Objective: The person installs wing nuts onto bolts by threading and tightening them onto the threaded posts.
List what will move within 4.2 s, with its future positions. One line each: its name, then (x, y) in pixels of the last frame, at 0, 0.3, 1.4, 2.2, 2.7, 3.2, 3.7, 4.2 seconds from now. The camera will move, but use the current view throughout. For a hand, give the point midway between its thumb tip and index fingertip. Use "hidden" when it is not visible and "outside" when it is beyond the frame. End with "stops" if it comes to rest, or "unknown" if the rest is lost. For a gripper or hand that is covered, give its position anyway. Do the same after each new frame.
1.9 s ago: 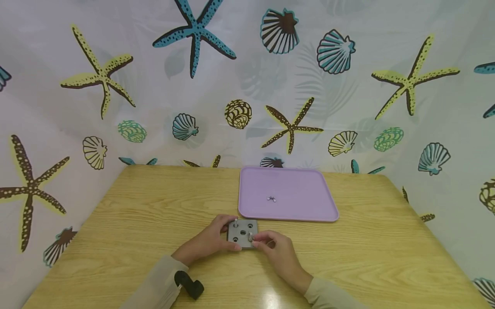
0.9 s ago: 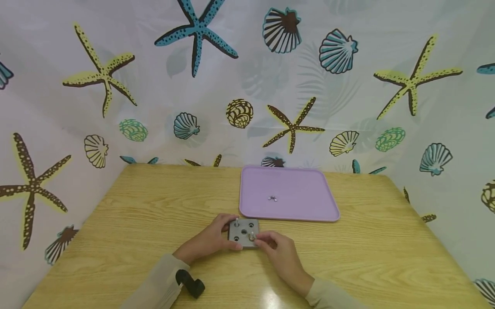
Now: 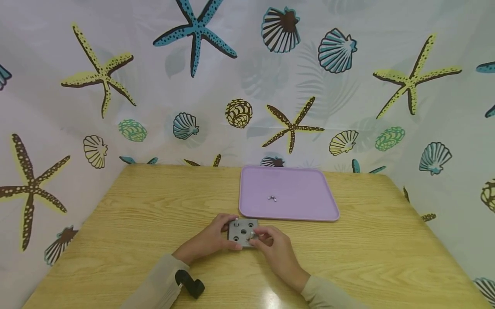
right hand: (253, 232) (257, 235) (254, 232) (250, 234) (259, 222) (279, 196) (272, 195) (274, 200)

